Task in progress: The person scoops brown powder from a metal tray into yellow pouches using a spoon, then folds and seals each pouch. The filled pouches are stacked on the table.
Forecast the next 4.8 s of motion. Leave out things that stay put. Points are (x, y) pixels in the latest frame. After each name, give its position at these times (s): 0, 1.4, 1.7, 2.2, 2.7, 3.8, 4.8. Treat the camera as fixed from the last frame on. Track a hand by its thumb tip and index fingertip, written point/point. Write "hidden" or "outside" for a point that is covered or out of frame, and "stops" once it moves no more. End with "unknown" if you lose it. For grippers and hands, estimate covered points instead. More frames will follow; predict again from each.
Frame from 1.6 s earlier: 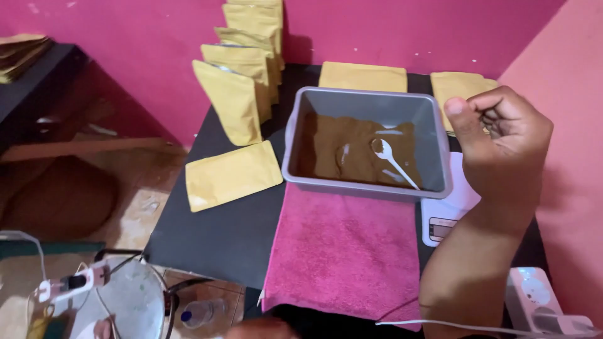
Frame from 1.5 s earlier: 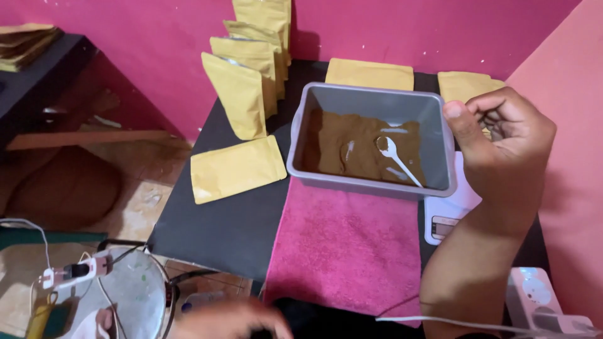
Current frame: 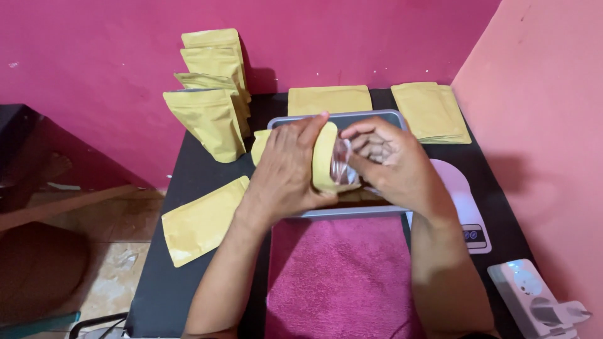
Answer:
white plastic spoon: (356, 186) (356, 186) (370, 183) (361, 159) (413, 157) (437, 137) (450, 159)
yellow stand-up pouch: (318, 158) (307, 167) (305, 166) (301, 167) (302, 166) stops
left hand: (343, 191)/(324, 117) (307, 186)/(289, 155) (305, 185)/(288, 156) (300, 183)/(280, 165) (301, 182)/(283, 166) (309, 185)/(284, 161) (318, 176)/(289, 167)
right hand: (340, 158)/(341, 139) (393, 187)/(397, 181) (392, 189)/(391, 180) (405, 156)/(399, 158) (442, 159)/(432, 158) (455, 137)/(459, 120) (454, 137)/(467, 119)

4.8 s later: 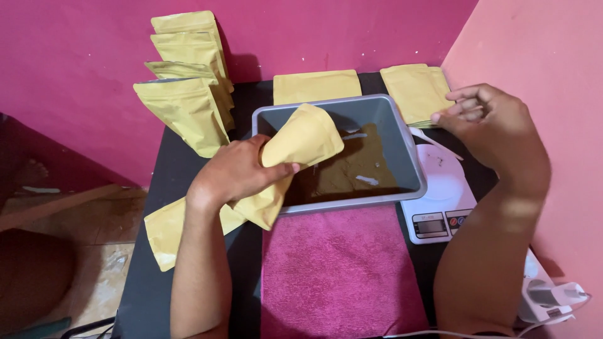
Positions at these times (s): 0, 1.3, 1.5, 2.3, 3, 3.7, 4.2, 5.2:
yellow stand-up pouch: (287, 158) (298, 170) (301, 165) (338, 160) (346, 161) (350, 157) (351, 157) (355, 152)
left hand: (298, 166)/(269, 159) (290, 130)/(294, 163) (277, 137)/(280, 174) (299, 201)/(304, 143) (292, 165)/(295, 153) (296, 162)/(299, 153) stops
right hand: (437, 120)/(449, 101) (310, 188)/(292, 146) (313, 180)/(300, 137) (340, 174)/(337, 129) (350, 173)/(346, 121) (354, 171)/(349, 118) (355, 171)/(348, 118) (358, 174)/(348, 112)

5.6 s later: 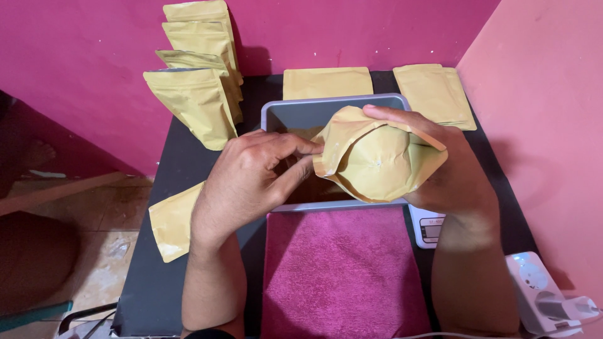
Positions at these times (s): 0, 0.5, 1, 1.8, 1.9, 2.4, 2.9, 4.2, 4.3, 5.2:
yellow stand-up pouch: (375, 153) (379, 153) (377, 153) (377, 149) (376, 146) (380, 128) (380, 123) (370, 110) (369, 110) (364, 106)
left hand: (316, 160)/(319, 152) (320, 162)/(321, 154) (317, 162)/(320, 153) (319, 156)/(320, 148) (316, 152)/(319, 144) (325, 140)/(315, 142) (323, 135)/(313, 139) (323, 123)/(312, 129) stops
right hand: (374, 178)/(370, 112) (379, 171)/(371, 111) (374, 175)/(371, 111) (377, 169)/(371, 108) (380, 159)/(374, 103) (375, 155)/(374, 97) (382, 146)/(371, 112) (388, 128)/(402, 82) (387, 126)/(399, 90) (391, 120)/(402, 80)

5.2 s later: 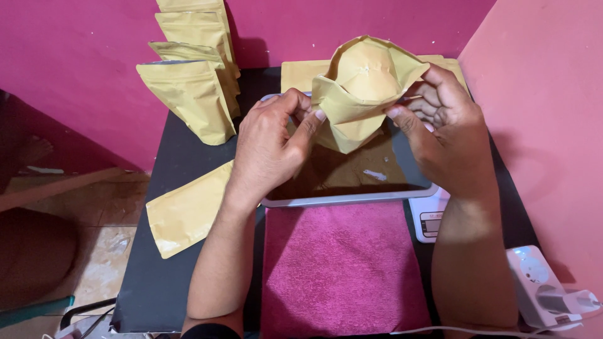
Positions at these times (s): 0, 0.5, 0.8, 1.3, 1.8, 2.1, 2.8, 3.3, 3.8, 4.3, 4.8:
yellow stand-up pouch: (363, 96) (360, 97) (359, 107) (347, 100) (344, 88) (344, 85) (348, 82) (350, 84) (361, 95) (347, 85) (356, 95)
left hand: (320, 113)/(307, 121) (317, 111)/(307, 116) (310, 113)/(306, 117) (315, 105)/(304, 120) (308, 102)/(295, 111) (308, 98)/(294, 111) (304, 99)/(294, 111) (306, 102)/(295, 112) (323, 109)/(316, 113) (304, 102)/(296, 107) (319, 110)/(312, 113)
right hand: (391, 110)/(402, 69) (378, 130)/(400, 53) (366, 149)/(386, 85) (374, 130)/(373, 132) (382, 115)/(382, 118) (383, 115)/(384, 119) (386, 116)/(392, 124) (385, 119)/(394, 128) (384, 123)/(384, 124) (379, 123)/(382, 118) (373, 125)/(379, 119)

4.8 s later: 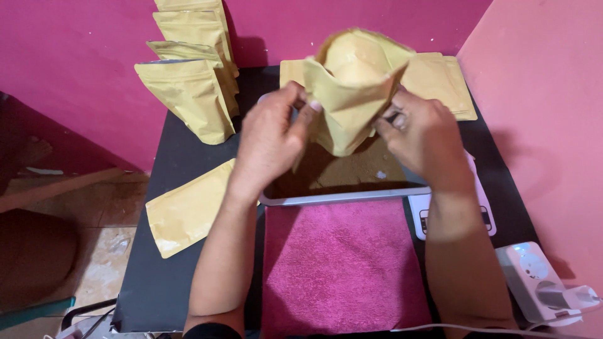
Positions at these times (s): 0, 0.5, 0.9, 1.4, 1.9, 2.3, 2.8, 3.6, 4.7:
yellow stand-up pouch: (353, 92) (365, 94) (372, 92) (362, 90) (366, 102) (365, 118) (370, 112) (387, 101) (457, 92)
left hand: (317, 107)/(309, 111) (329, 113)/(321, 112) (328, 118)/(323, 111) (320, 112)/(313, 107) (320, 112)/(306, 115) (348, 124)/(343, 101) (344, 115)/(347, 107) (334, 124)/(321, 129) (234, 80)/(164, 46)
right hand: (371, 123)/(377, 116) (379, 129)/(387, 126) (386, 118)/(390, 115) (381, 120)/(386, 118) (361, 127)/(391, 62) (365, 123)/(389, 96) (373, 111)/(382, 96) (445, 84)/(446, 68) (543, 64)/(570, 26)

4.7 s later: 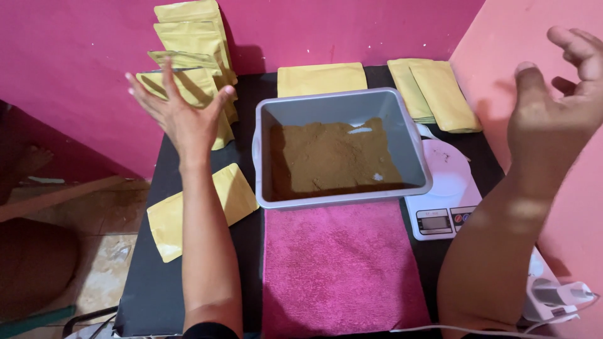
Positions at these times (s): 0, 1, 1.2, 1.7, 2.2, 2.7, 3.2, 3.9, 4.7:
yellow stand-up pouch: (191, 97) (180, 103) (263, 146) (364, 112) (396, 117) (397, 129) (401, 109) (401, 90) (376, 83)
left hand: (233, 89)/(164, 57) (211, 107)/(144, 83) (301, 177)/(246, 160) (366, 149)/(345, 130) (340, 127)/(324, 144) (354, 186)/(351, 97) (362, 169)/(354, 96) (369, 165)/(352, 92) (368, 168)/(344, 88)
right hand: (529, 70)/(552, 34) (419, 96)/(433, 53) (338, 196)/(370, 78) (366, 159)/(389, 76) (438, 152)/(449, 80) (442, 155)/(419, 97) (433, 131)/(412, 105) (422, 106)/(428, 81) (395, 101)/(425, 74)

